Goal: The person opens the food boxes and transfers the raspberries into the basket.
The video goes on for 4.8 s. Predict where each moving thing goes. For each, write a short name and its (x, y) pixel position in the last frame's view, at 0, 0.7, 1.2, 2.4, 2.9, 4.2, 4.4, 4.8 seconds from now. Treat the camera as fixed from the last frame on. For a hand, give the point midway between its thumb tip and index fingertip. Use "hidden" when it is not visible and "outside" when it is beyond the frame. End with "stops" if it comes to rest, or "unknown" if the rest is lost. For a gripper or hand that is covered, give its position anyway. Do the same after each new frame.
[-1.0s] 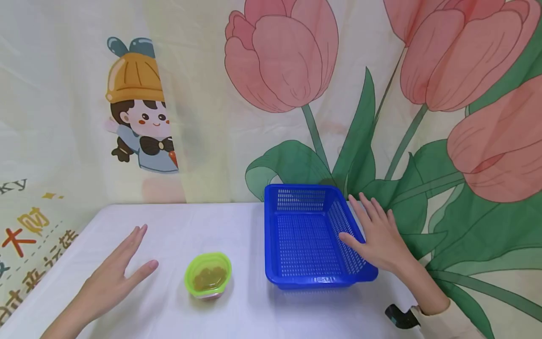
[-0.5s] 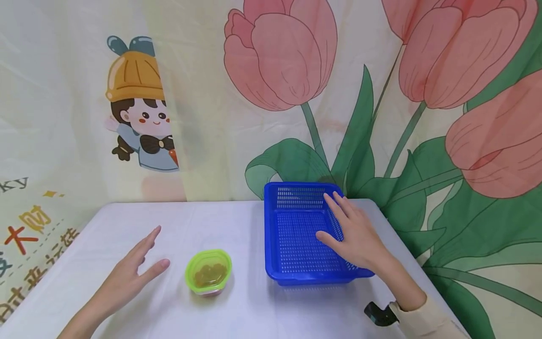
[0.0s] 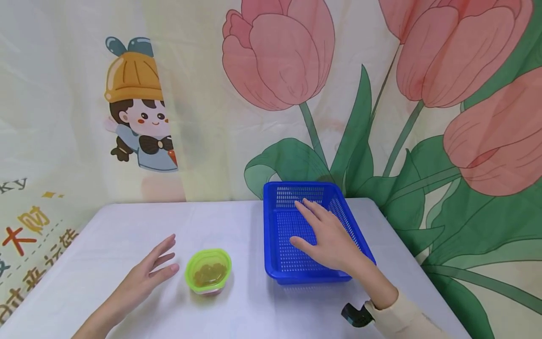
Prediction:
left hand: (166, 247) (173, 256) (176, 260) (183, 265) stops
right hand: (280, 219) (243, 230) (226, 239) (210, 256) (205, 263) (207, 275) (206, 277) (206, 280)

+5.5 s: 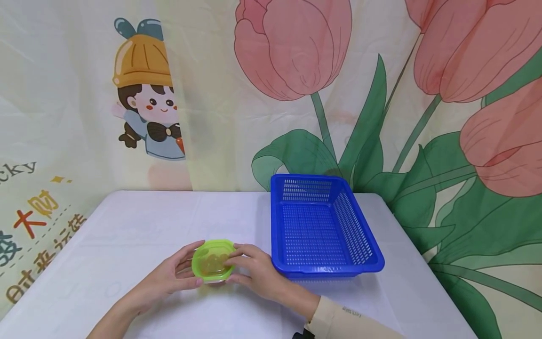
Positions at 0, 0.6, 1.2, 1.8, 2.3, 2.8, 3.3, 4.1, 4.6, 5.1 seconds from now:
green plastic lid: (214, 260) (214, 260) (214, 260) (214, 260) (213, 260) (213, 259) (203, 251) (211, 233) (224, 206) (227, 197)
right hand: (213, 270) (213, 270) (213, 270) (213, 268) (211, 269) (213, 268) (206, 261) (212, 230) (223, 201) (227, 190)

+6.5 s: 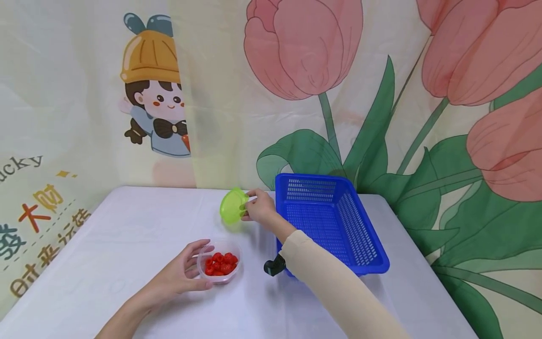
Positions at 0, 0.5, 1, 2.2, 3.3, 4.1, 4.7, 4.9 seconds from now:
green plastic lid: (234, 206) (235, 215) (237, 218) (236, 223) stops
right hand: (233, 199) (232, 208) (233, 207) (223, 220) (215, 247) (213, 255) stops

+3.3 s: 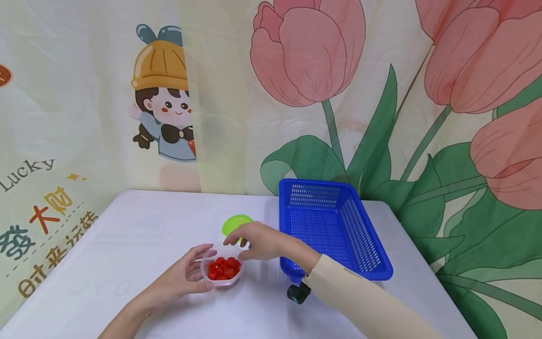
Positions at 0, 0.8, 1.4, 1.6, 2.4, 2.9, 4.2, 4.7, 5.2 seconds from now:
red raspberry: hidden hidden (230, 262) (230, 262) (231, 257) (252, 234) (299, 209) (299, 214) (297, 220)
right hand: (219, 250) (217, 258) (218, 261) (218, 261) (218, 257) (237, 232) (285, 207) (284, 212) (283, 218)

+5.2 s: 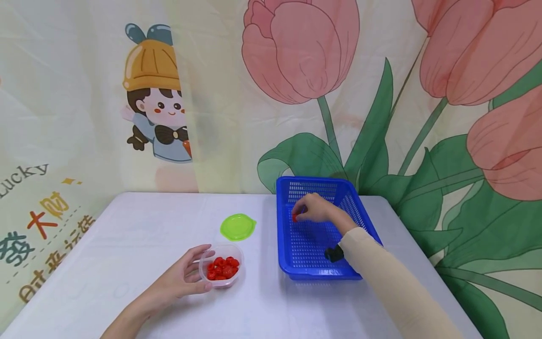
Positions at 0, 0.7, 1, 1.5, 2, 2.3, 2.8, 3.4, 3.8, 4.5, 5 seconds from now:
right hand: (280, 216) (281, 221) (281, 222) (282, 224) (284, 224) (285, 220) (281, 211) (259, 217) (241, 229) (218, 254) (213, 262)

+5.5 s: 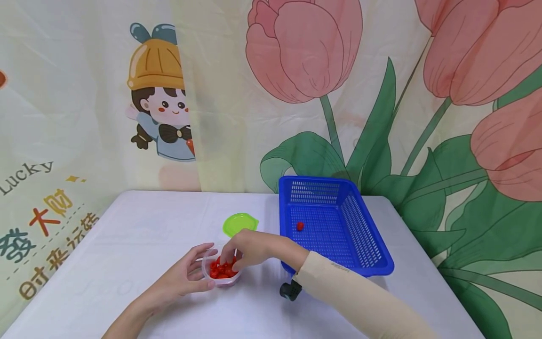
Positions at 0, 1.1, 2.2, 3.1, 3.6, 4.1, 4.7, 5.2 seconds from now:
red raspberry: hidden (227, 270) (256, 231) (297, 208) (306, 213) (311, 219) (310, 225) (311, 227)
right hand: (215, 265) (215, 268) (242, 230) (282, 207) (292, 211) (296, 216) (295, 221) (295, 224)

